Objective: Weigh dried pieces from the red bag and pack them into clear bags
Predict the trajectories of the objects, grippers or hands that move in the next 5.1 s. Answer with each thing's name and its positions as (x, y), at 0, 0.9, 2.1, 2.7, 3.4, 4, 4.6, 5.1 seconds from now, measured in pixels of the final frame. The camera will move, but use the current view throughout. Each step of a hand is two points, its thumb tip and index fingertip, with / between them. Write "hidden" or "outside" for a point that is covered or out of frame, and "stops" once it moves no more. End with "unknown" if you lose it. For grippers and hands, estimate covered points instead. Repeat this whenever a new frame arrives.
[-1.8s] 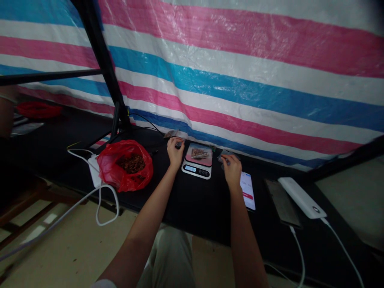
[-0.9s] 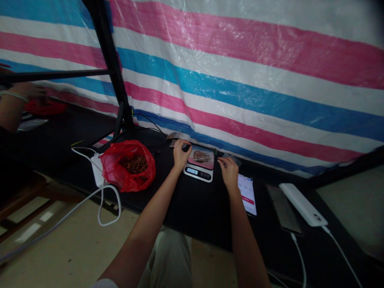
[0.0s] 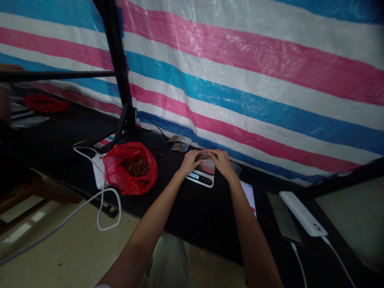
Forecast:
red plastic bag of dried pieces: (131, 168) (131, 168) (131, 168) (130, 173) (142, 171) (141, 172) (140, 170) (141, 169)
left hand: (205, 161)/(205, 151) (190, 159)/(199, 149) (147, 205)/(156, 197) (131, 189)/(123, 183) (135, 189)/(131, 175) (133, 185)/(127, 178) (132, 179)/(127, 175) (132, 179)/(131, 174)
right hand: (209, 153)/(204, 152) (213, 162)/(211, 162) (231, 169)/(244, 161) (144, 171)/(133, 164) (152, 175)/(144, 171) (149, 178)/(142, 172) (147, 170)/(143, 166) (149, 171)/(141, 168)

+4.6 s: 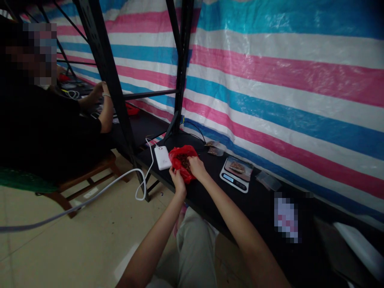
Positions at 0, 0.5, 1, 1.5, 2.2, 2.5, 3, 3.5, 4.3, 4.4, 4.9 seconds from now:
small clear zip bag of dried pieces: (238, 168) (238, 168) (238, 168) (238, 168) (245, 169) (247, 167) (245, 166) (243, 166) (237, 168) stops
handful of brown dried pieces: hidden hidden (187, 163) (210, 159) (265, 177) (262, 172) hidden hidden hidden hidden hidden
left hand: (179, 168)/(175, 165) (180, 168)/(178, 164) (180, 169)/(178, 164) (183, 176)/(170, 167) (248, 178)/(253, 169) (253, 172)/(254, 165) (250, 166)/(250, 164) (249, 168)/(250, 161) (220, 154)/(222, 154) (219, 154)/(220, 154) (222, 156)/(224, 156)
right hand: (190, 164)/(187, 161) (192, 165)/(185, 161) (188, 168)/(182, 161) (207, 163)/(207, 153) (260, 177)/(262, 171) (258, 172)/(258, 165) (257, 162)/(249, 158) (262, 176)/(264, 170) (260, 181)/(263, 176) (261, 180)/(262, 177) (260, 181)/(258, 181)

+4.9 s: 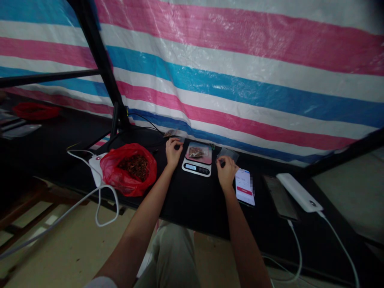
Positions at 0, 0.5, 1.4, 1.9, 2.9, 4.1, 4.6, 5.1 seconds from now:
left hand: (181, 145)/(183, 145) (182, 144)/(182, 144) (194, 151)/(196, 148) (194, 151)/(196, 148) (182, 143)/(186, 142) stops
right hand: (220, 161)/(219, 161) (218, 155)/(215, 154) (204, 155)/(203, 154) (203, 155)/(203, 155) (218, 169)/(217, 170) (208, 157)/(206, 155) (207, 156)/(206, 155) (217, 156)/(215, 152)

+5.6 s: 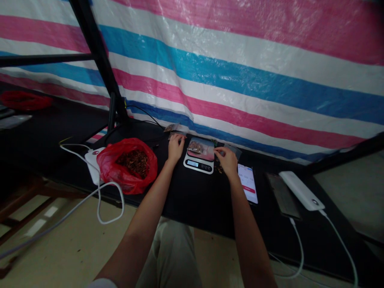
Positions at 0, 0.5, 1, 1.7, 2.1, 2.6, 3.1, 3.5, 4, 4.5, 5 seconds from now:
left hand: (183, 137)/(187, 139) (184, 138)/(188, 139) (184, 138)/(188, 140) (184, 138)/(188, 139) (183, 138)/(187, 139) (184, 138)/(187, 139) (189, 138)/(191, 137) (196, 142)/(196, 144) (195, 140)/(195, 142) (193, 140)/(194, 142) (191, 142)/(193, 143)
right hand: (216, 150)/(214, 150) (207, 152)/(206, 150) (205, 152)/(203, 150) (222, 158)/(221, 158) (220, 154)/(218, 154) (206, 155)/(207, 154) (207, 145)/(205, 143) (207, 144)/(207, 141) (206, 147)/(205, 147) stops

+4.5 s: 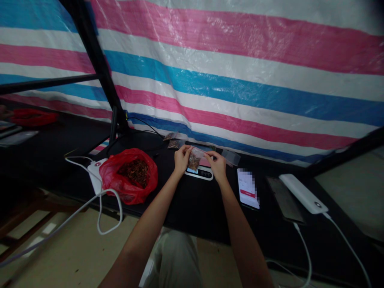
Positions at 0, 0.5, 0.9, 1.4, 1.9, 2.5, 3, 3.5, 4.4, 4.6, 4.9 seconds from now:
small clear zip bag of dried pieces: (197, 159) (197, 160) (199, 161) (198, 162) (198, 164) (199, 165) (198, 165) (197, 163) (180, 140) stops
left hand: (191, 148)/(192, 149) (190, 149)/(192, 150) (197, 150)/(196, 151) (195, 150)/(196, 151) (199, 153)/(198, 154) (200, 154)/(199, 154) (200, 154)/(199, 154) (196, 152)/(197, 155) (183, 139)/(181, 133) (181, 148)/(181, 145) (181, 152)/(181, 154)
right hand: (205, 154)/(204, 154) (205, 154)/(204, 154) (206, 154)/(204, 153) (204, 154)/(204, 155) (203, 155)/(203, 154) (203, 155)/(203, 154) (203, 155)/(202, 154) (205, 154)/(202, 155) (306, 200)/(296, 192) unknown

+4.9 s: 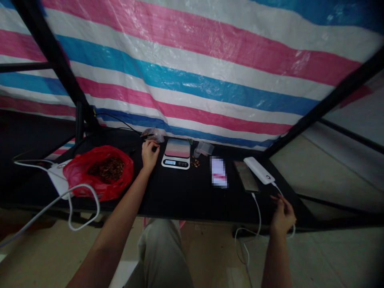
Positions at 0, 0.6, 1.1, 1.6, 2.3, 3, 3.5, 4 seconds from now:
handful of brown dried pieces: (196, 162) (196, 162) (194, 163) (193, 163) (158, 165) (105, 168) hidden hidden
left hand: (158, 146)/(158, 148) (161, 147)/(162, 147) (160, 146)/(161, 147) (161, 146)/(163, 146) (158, 163)/(161, 164) (114, 195)/(118, 187) (130, 203)/(137, 193) (160, 182)/(164, 181)
right hand: (280, 200)/(279, 195) (265, 192)/(264, 186) (193, 168)/(195, 160) (193, 163)/(190, 163) (197, 161)/(193, 162) (111, 163)/(104, 165) (187, 156)/(186, 153) (193, 159)/(193, 156)

